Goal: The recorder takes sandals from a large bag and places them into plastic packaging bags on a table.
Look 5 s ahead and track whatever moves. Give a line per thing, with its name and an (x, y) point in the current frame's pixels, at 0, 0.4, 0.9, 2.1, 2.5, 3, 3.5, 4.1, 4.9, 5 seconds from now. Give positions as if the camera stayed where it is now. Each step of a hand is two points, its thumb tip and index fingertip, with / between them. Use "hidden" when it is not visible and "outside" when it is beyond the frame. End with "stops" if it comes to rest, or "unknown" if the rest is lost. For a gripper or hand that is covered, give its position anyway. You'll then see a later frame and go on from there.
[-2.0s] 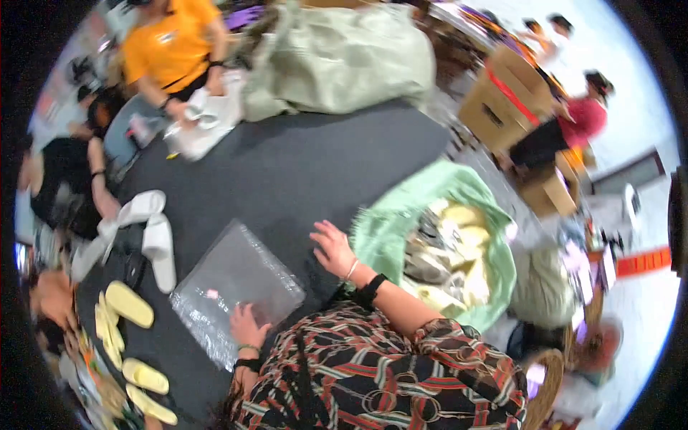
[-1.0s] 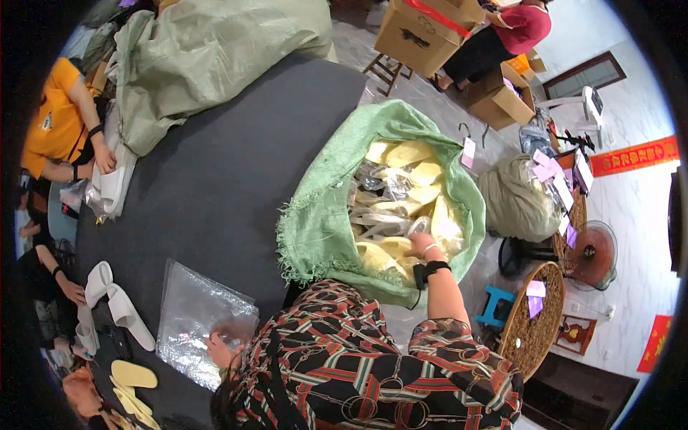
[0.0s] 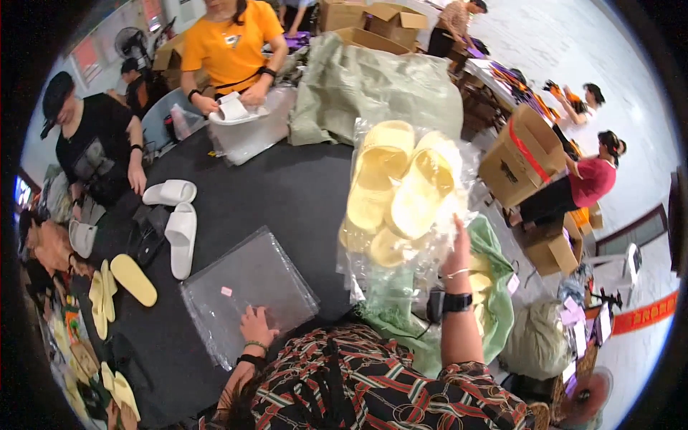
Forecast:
pair of yellow sandals: (402, 178) (332, 191) (329, 184) (253, 283) (258, 285) stops
pair of yellow sandals: (378, 239) (346, 234) stops
clear plastic bag: (406, 188) (332, 199) (329, 187) (246, 293) (249, 295) (254, 295) (250, 298) stops
clear plastic bag: (385, 253) (351, 240) stops
left hand: (279, 331)/(266, 308) (281, 334)/(268, 311) (286, 328)/(273, 307) (285, 333)/(271, 312) (251, 354)/(248, 348) (215, 318)/(207, 323) (197, 312)/(202, 311) (238, 330)/(236, 302) (255, 292)/(257, 282) (250, 296)/(254, 286)
right hand: (457, 227)/(455, 219) (382, 250)/(397, 235) (345, 202)/(344, 192) (295, 296)/(304, 286) (305, 300)/(309, 284) (312, 306)/(308, 272) (313, 311)/(311, 273) (318, 299)/(287, 259) stops

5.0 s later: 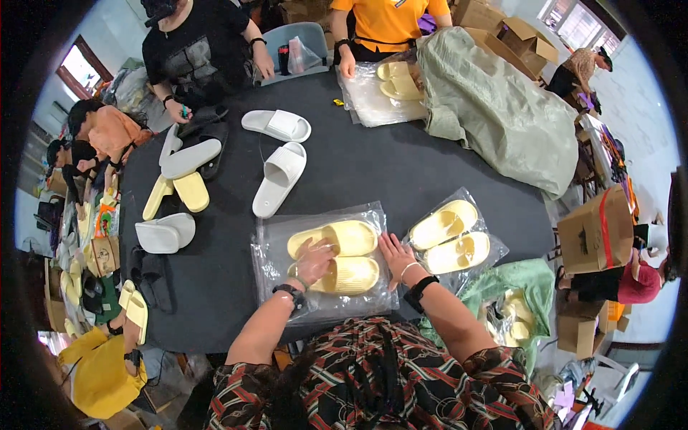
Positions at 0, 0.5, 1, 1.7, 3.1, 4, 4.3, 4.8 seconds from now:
pair of yellow sandals: (334, 256) (327, 264) (301, 267) (271, 247) (252, 220) (219, 196) stops
clear plastic bag: (450, 243) (450, 243) (450, 243) (450, 243) (450, 243) (450, 243) (442, 242) (436, 242)
left hand: (327, 263)/(334, 254) (325, 268)/(331, 259) (294, 267)/(301, 259) (257, 262)/(253, 258) (246, 224)/(248, 222) (337, 306)/(334, 276) stops
right hand: (394, 290)/(381, 238) (380, 272)/(374, 225) (389, 286)/(379, 236) (388, 297)/(384, 249) (389, 303)/(390, 256) (410, 253)/(414, 228) (407, 271)/(421, 235) (477, 221)/(476, 223)

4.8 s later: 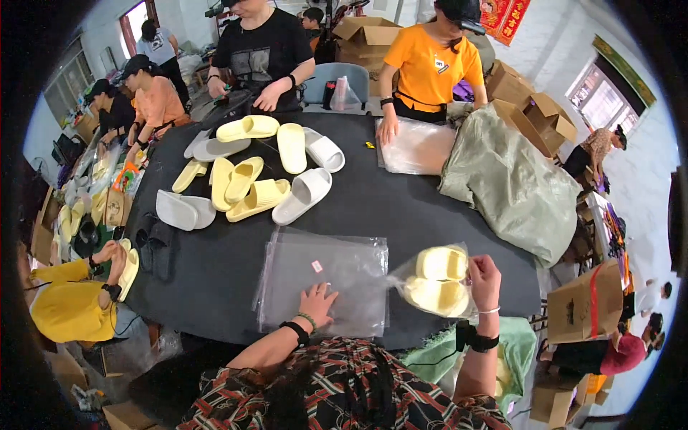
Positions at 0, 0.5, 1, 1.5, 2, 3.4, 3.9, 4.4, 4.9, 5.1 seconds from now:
pair of yellow sandals: (439, 281) (323, 283) (321, 281) (327, 287) (328, 288) (340, 280) (332, 280) stops
clear plastic bag: (432, 281) (315, 290) (319, 288) (324, 287) stops
left hand: (332, 321)/(336, 294) (333, 326)/(333, 305) (328, 322)/(326, 309) (290, 299)/(288, 288) (266, 270)/(274, 286) (294, 298)/(294, 290) (275, 309)/(280, 300) (275, 277)/(283, 277) (313, 297)/(332, 275) (331, 290)/(343, 272)
right hand: (471, 263)/(470, 264) (361, 284)/(369, 257) (382, 293)/(389, 278) (380, 315)/(380, 307) (381, 279)/(391, 271) (380, 296)/(393, 267) (376, 302)/(383, 264) unknown

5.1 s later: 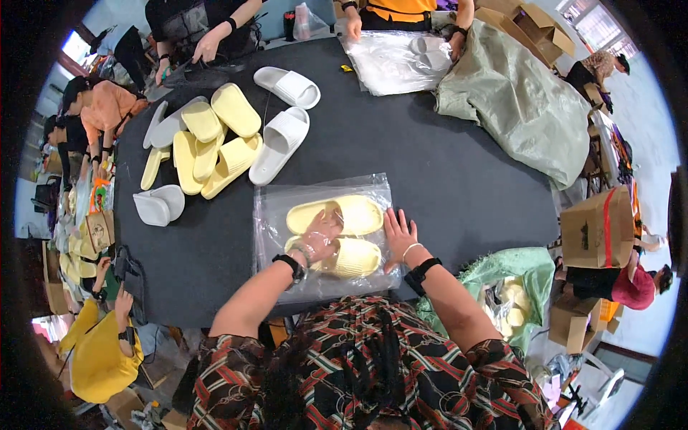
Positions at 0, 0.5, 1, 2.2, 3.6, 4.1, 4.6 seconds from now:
pair of yellow sandals: (335, 235) (237, 242) (288, 227) (283, 235) (210, 136) stops
left hand: (333, 246)/(342, 222) (232, 250)/(232, 235) (288, 242)/(287, 228) (276, 247)/(275, 243) (277, 233)/(258, 227) (276, 273)/(259, 257) (334, 280)/(322, 247)
right hand: (389, 271)/(387, 214) (387, 272)/(383, 214) (378, 282)/(374, 228) (379, 278)/(371, 232) (382, 274)/(383, 236) unknown

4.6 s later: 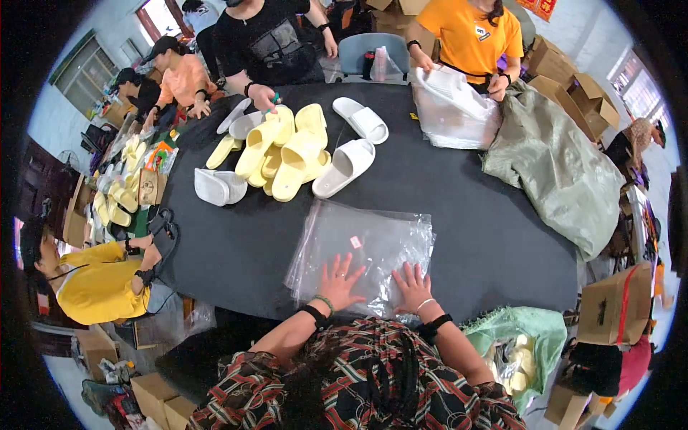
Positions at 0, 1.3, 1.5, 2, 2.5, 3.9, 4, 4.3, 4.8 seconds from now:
pair of yellow sandals: hidden (498, 405) (489, 409) (502, 404) (495, 385) (493, 268) (482, 263) (380, 268) (353, 266)
clear plastic bag: hidden (498, 405) (488, 409) (501, 403) (494, 385) (495, 268) (485, 263) (380, 269) (356, 264)
left hand: (362, 298)/(361, 265) (348, 297)/(353, 268) (362, 302)/(364, 274) (357, 287)/(363, 275) (337, 258)/(348, 258) (366, 304)/(369, 278) (365, 304)/(368, 278) (365, 306)/(365, 287) (355, 309)/(354, 297)
right hand: (398, 313)/(397, 271) (485, 384)/(503, 397) (463, 401)/(483, 412) (488, 402)/(497, 406) (479, 361)/(487, 359) (515, 285)/(507, 278) (506, 279)/(497, 272) (411, 272)/(392, 264) (402, 296)/(418, 280)

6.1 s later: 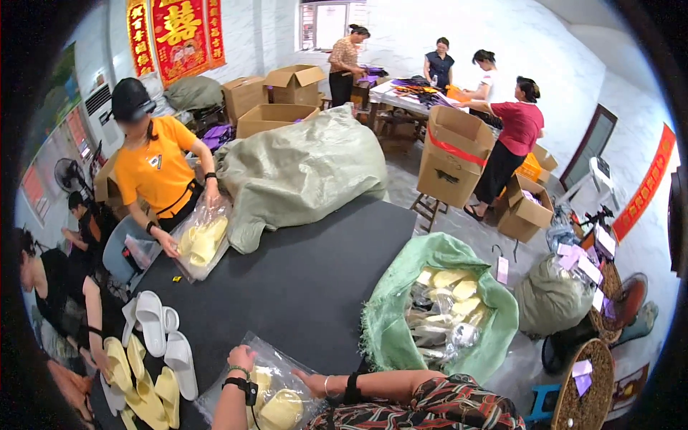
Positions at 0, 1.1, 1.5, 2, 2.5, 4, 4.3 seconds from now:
clear plastic bag: (267, 389) (259, 404) (261, 401) (260, 400) (259, 394) (262, 401) (263, 401)
left hand: (253, 353)/(248, 348) (208, 428)/(204, 428) outside outside/(253, 421) (264, 407)/(254, 392) (268, 412)/(263, 407) (269, 415)/(251, 405)
right hand: (313, 394)/(292, 369) (321, 394)/(282, 370) (322, 394)/(283, 367) (317, 397)/(274, 372) (318, 398)/(275, 371) (324, 396)/(283, 370) (322, 395)/(282, 370)

